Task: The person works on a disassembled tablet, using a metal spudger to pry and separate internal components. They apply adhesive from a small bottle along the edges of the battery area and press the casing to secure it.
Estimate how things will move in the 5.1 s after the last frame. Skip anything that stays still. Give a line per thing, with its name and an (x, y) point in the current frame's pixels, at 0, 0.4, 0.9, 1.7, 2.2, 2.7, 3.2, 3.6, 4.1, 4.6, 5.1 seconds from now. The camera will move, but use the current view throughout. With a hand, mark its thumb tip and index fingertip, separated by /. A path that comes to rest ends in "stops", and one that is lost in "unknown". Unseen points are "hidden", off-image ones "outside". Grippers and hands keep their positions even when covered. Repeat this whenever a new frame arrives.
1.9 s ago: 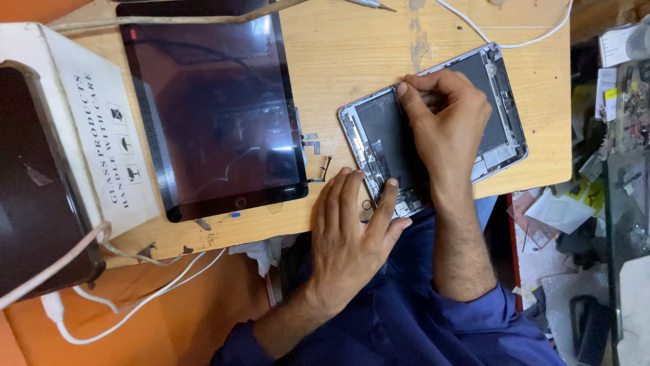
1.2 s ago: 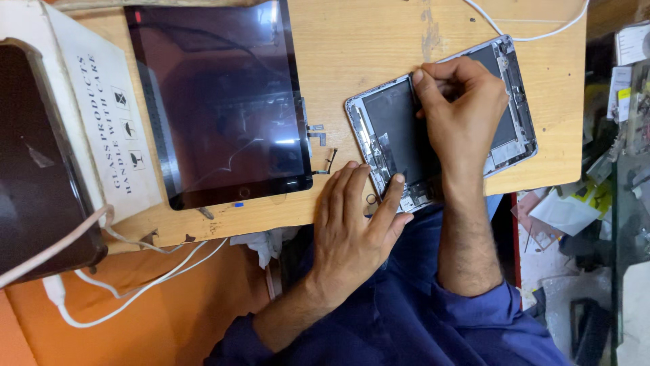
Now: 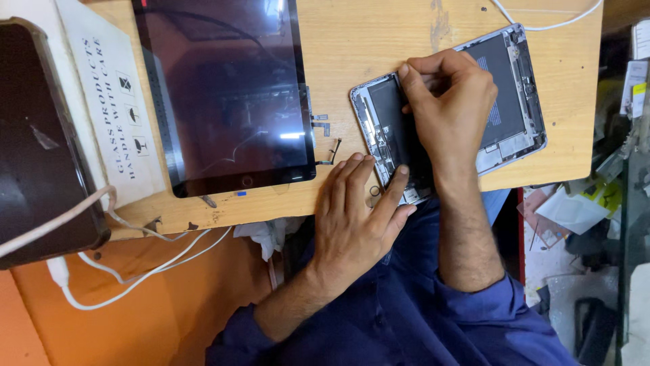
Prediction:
opened tablet chassis with battery: (447, 115) (447, 116) (447, 118) (447, 114) (449, 113) (471, 121) (469, 114) (466, 111) (469, 113) stops
small flat metal blade: (400, 66) (397, 69) (396, 69) (385, 70) (378, 69) (416, 76) (414, 78) (401, 82) (401, 84) (409, 79) (388, 87)
left hand: (415, 210)/(404, 169) (413, 210)/(404, 169) (412, 210)/(403, 168) (411, 211)/(404, 173) (410, 210)/(404, 170) (440, 215)/(428, 178) (438, 212)/(428, 173) (434, 211)/(428, 174) (434, 217)/(431, 177) (428, 214)/(426, 176) (427, 210)/(426, 178)
right hand: (406, 65)/(415, 68) (402, 66)/(414, 72) (400, 65)/(412, 73) (391, 66)/(402, 71) (383, 66)/(393, 71) (417, 75)/(428, 66) (415, 78)/(423, 75) (404, 81)/(411, 77) (403, 83)/(411, 80) (411, 74)/(417, 71) (394, 90)/(401, 84)

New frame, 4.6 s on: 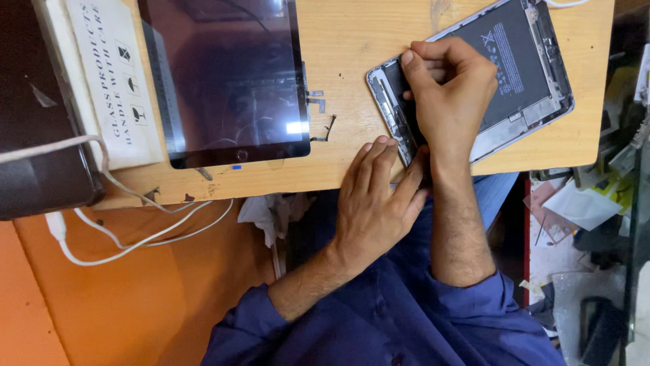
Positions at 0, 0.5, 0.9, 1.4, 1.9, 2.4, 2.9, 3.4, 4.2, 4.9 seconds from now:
small flat metal blade: (405, 53) (385, 62) (409, 49) (411, 49) (401, 52) (383, 58) (386, 56) (387, 56) (393, 53) (379, 59)
right hand: (408, 48)/(414, 45) (390, 65)/(398, 59) (413, 49)/(417, 50) (414, 48)/(419, 51) (404, 53)/(413, 55) (389, 60)/(400, 56) (392, 60)/(401, 57) (392, 60)/(400, 57) (397, 56)/(406, 55) (385, 60)/(393, 59)

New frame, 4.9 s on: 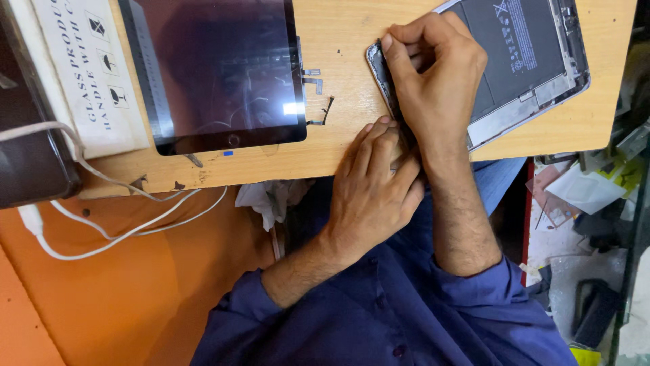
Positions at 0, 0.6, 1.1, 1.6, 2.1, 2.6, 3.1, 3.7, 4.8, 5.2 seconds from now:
small flat metal blade: (384, 37) (383, 38) (388, 34) (382, 37) (383, 34) (385, 34) (359, 46) (441, 24) (384, 42) (382, 46)
left hand: (419, 175)/(420, 143) (420, 177)/(417, 145) (419, 177)/(418, 144) (419, 177)/(417, 144) (415, 178)/(413, 148) (416, 178)/(413, 146) (419, 172)/(416, 143) (429, 179)/(419, 133) (443, 162)/(442, 141) (444, 164)/(447, 144)
right hand: (390, 37)/(399, 36) (389, 40)/(398, 39) (394, 36)/(405, 36) (390, 38)/(399, 39) (390, 36)/(398, 35) (393, 37)/(402, 35) (365, 47)/(372, 35) (449, 18)/(452, 6) (389, 41)/(392, 24) (387, 48)/(392, 33)

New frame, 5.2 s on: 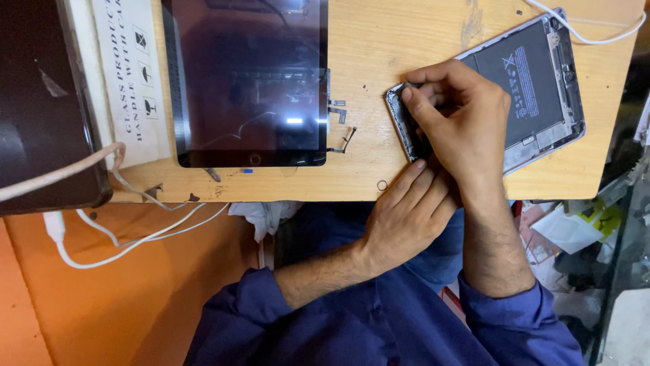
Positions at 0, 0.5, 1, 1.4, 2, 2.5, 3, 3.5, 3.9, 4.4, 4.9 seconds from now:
small flat metal blade: (404, 89) (397, 89) (390, 88) (402, 82) (392, 95) (392, 95) (396, 112) (398, 116) (403, 122) (405, 135) (409, 144)
left hand: (449, 204)/(453, 185) (443, 208)/(450, 182) (443, 208)/(453, 181) (442, 209)/(450, 183) (449, 203)/(458, 171) (447, 204)/(458, 172) (449, 204)/(456, 170) (450, 205)/(455, 173) (446, 206)/(459, 176) (450, 208)/(458, 177) (444, 207)/(454, 180)
right hand: (408, 92)/(415, 79) (400, 89)/(410, 83) (392, 92)/(399, 78) (407, 85)/(414, 79) (396, 101)/(406, 90) (398, 102)/(407, 95) (395, 118)/(406, 111) (399, 123)/(411, 117) (404, 129)/(413, 121) (409, 144)/(415, 134) (415, 154)/(415, 140)

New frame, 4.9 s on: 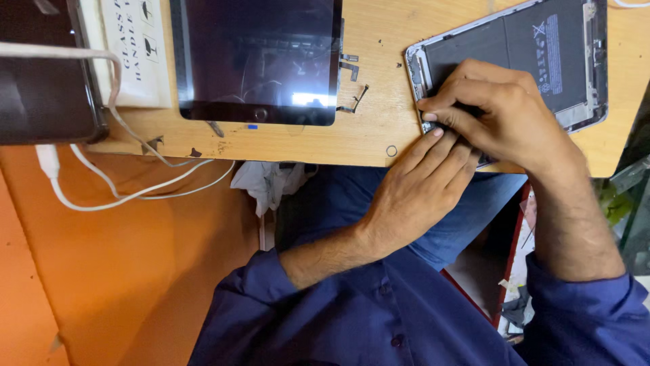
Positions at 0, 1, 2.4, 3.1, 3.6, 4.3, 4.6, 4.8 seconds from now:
opened tablet chassis with battery: (507, 73) (505, 72) (522, 93) (480, 97) (492, 103) (513, 113) (494, 118) (490, 118)
small flat metal blade: (421, 111) (411, 64) outside stops
long metal tweezers: hidden hidden hidden hidden hidden outside (649, 104) outside
left hand: (460, 174)/(471, 146) (459, 175)/(477, 146) (465, 191)/(480, 163) (430, 196)/(440, 163) unknown
right hand: (430, 118)/(430, 102) (424, 72)/(429, 58) outside (575, 330)/(583, 337) outside outside (621, 96)/outside (627, 57)/outside

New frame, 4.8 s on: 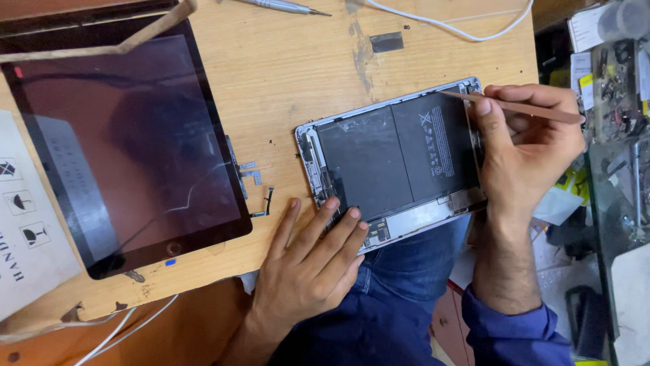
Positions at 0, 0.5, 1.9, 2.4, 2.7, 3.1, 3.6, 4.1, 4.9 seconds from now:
long metal tweezers: (513, 106) (497, 106) (556, 232) (479, 108) (472, 109) (504, 126) (511, 257) (518, 108) (506, 100)
left hand: (360, 259)/(364, 228) (360, 256)/(364, 227) (399, 250)/(391, 242) (382, 225)/(379, 206) (381, 227)/(383, 211) (409, 261)/(408, 247) (446, 276)/(440, 252) (380, 215)/(383, 202) (394, 231)/(391, 218)
right hand: (482, 96)/(511, 90) (468, 97)/(496, 93) (532, 227)/(551, 228) (446, 100)/(475, 92) (439, 102)/(467, 92) (485, 125)/(508, 124) (506, 261)/(516, 256) (492, 105)/(520, 104) (485, 109)/(507, 107)

